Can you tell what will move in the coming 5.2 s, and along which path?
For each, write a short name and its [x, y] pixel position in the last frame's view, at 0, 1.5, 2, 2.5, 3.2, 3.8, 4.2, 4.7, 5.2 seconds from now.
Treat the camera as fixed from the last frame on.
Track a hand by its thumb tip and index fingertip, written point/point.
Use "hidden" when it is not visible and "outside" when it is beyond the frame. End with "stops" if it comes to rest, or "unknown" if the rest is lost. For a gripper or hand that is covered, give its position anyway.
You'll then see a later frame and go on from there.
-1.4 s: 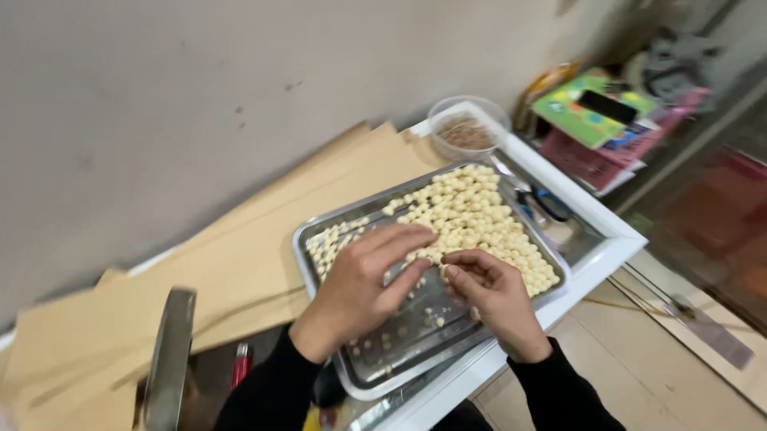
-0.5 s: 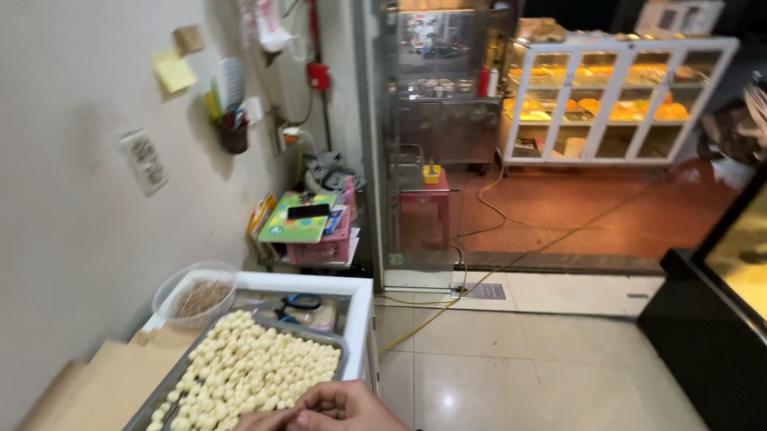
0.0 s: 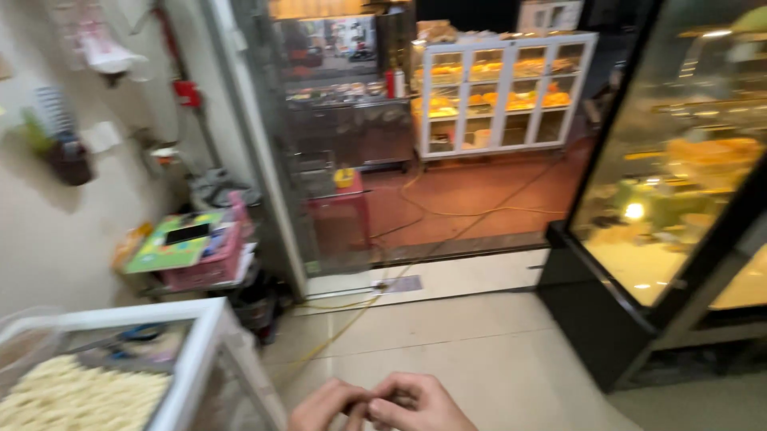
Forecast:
small pale dough piece: hidden [614, 285] [624, 316] [606, 386] outside outside outside outside outside
left hand: [365, 395]/[375, 402] [630, 268]/[634, 275] [635, 309]/[633, 305] [630, 382]/[625, 385] outside outside outside outside outside
right hand: [371, 404]/[370, 403] [601, 292]/[596, 296] [615, 316]/[606, 322] [591, 388]/[583, 394] outside outside outside outside outside

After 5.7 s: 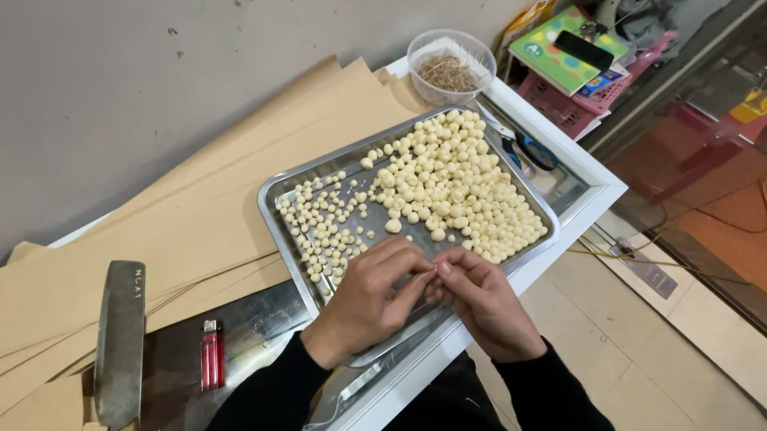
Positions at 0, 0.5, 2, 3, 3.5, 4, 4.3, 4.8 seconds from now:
right hand: [443, 266]/[431, 265] [449, 276]/[439, 272] [448, 270]/[435, 271] [450, 269]/[437, 268] [453, 266]/[436, 260] [453, 263]/[432, 259] [452, 266]/[442, 253] [451, 268]/[442, 253]

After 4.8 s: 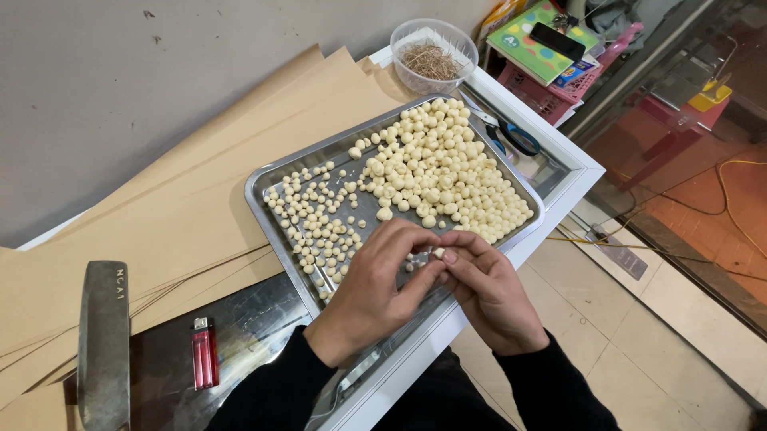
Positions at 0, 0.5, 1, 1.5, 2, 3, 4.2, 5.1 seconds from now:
small pale dough piece: [439, 253] [438, 254] [438, 255] [438, 256] [417, 234] hidden hidden hidden
larger pale dough piece: hidden hidden hidden hidden hidden [440, 218] [405, 228] [394, 229]
left hand: [433, 258]/[442, 251] [432, 259]/[439, 254] [434, 262]/[438, 260] [429, 260]/[437, 259] [418, 242]/[421, 239] [353, 202]/[330, 221] [401, 233]/[410, 214] [385, 224]/[388, 228]
right hand: [447, 252]/[437, 238] [447, 255]/[436, 241] [448, 254]/[437, 238] [446, 255]/[433, 241] [449, 252]/[433, 241] [443, 228]/[443, 214] [411, 231]/[399, 224] [407, 229]/[399, 230]

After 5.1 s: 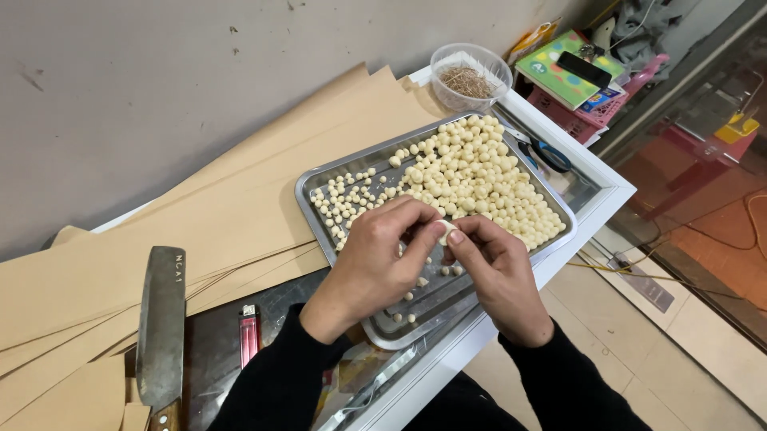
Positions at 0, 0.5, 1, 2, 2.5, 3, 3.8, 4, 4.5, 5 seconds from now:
larger pale dough piece: [445, 230] [448, 231] [445, 235] [459, 217] [448, 220] [441, 215] [450, 217] [454, 205] [463, 211] [424, 221]
left hand: [441, 222]/[443, 227] [437, 229]/[438, 239] [435, 226]/[441, 223] [450, 216]/[449, 221] [442, 212]/[442, 217] [434, 209]/[437, 205] [441, 211]/[447, 209] [442, 203]/[449, 200] [452, 210]/[451, 203] [411, 223]/[418, 221]
right hand: [455, 232]/[444, 233] [445, 236]/[440, 238] [447, 239]/[442, 231] [462, 228]/[454, 218] [454, 224]/[443, 220] [441, 222]/[433, 223] [456, 215]/[450, 211] [456, 210]/[451, 198] [457, 218]/[452, 206] [448, 222]/[448, 216]

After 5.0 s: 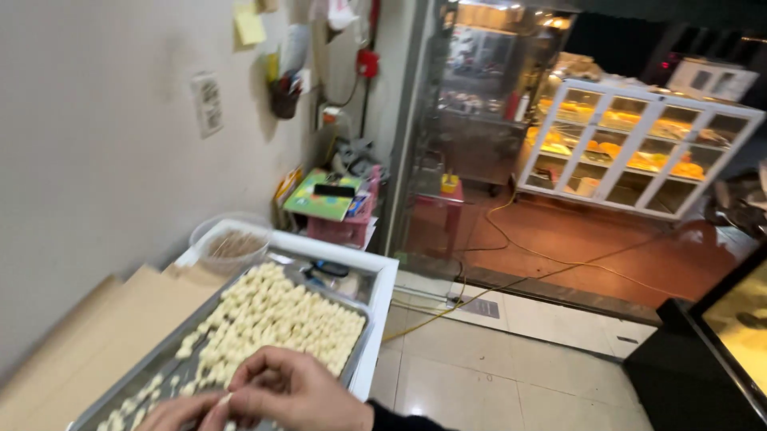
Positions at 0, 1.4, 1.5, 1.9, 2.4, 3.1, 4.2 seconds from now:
larger pale dough piece: [226, 399] hidden hidden [261, 366] [237, 391] [233, 392] [242, 390]
left hand: [223, 404]/[231, 397] [173, 398]/[179, 369] [182, 397]/[187, 377] [199, 402]/[208, 377] [238, 405]/[240, 379] [218, 402]/[229, 386] [233, 403]/[238, 387]
right hand: [236, 392]/[238, 383] [266, 369]/[261, 369] [263, 375]/[257, 377] [267, 366]/[255, 356] [245, 383]/[237, 380] [246, 383]/[233, 384] [253, 385]/[248, 385]

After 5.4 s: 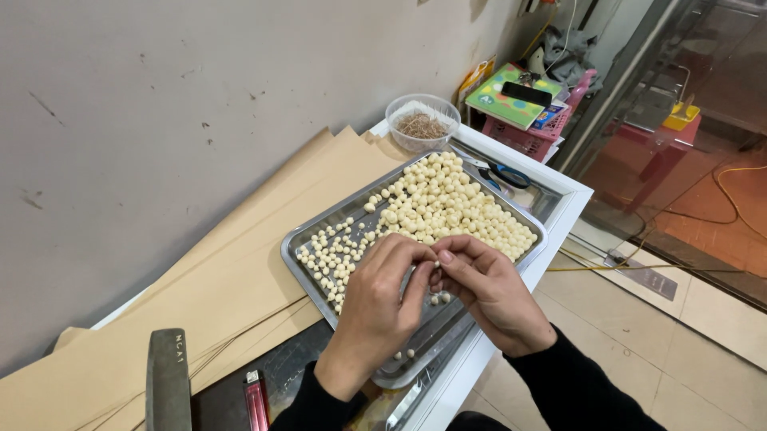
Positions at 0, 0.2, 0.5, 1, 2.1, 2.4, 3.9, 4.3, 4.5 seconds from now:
larger pale dough piece: [436, 263] [435, 260] [433, 261] [414, 249] [461, 188] [454, 187] [442, 177] stops
left hand: [429, 264]/[432, 259] [431, 264]/[430, 256] [429, 266]/[432, 255] [425, 260]/[423, 245] [475, 187]/[467, 183] [470, 174]/[461, 173] [458, 162]/[455, 160] stops
right hand: [443, 256]/[435, 251] [442, 257]/[432, 254] [440, 261]/[432, 257] [428, 253]/[419, 246] [465, 193]/[449, 197] [450, 195]/[441, 199] [436, 186]/[423, 191] [429, 189]/[419, 199] [430, 181]/[418, 190]

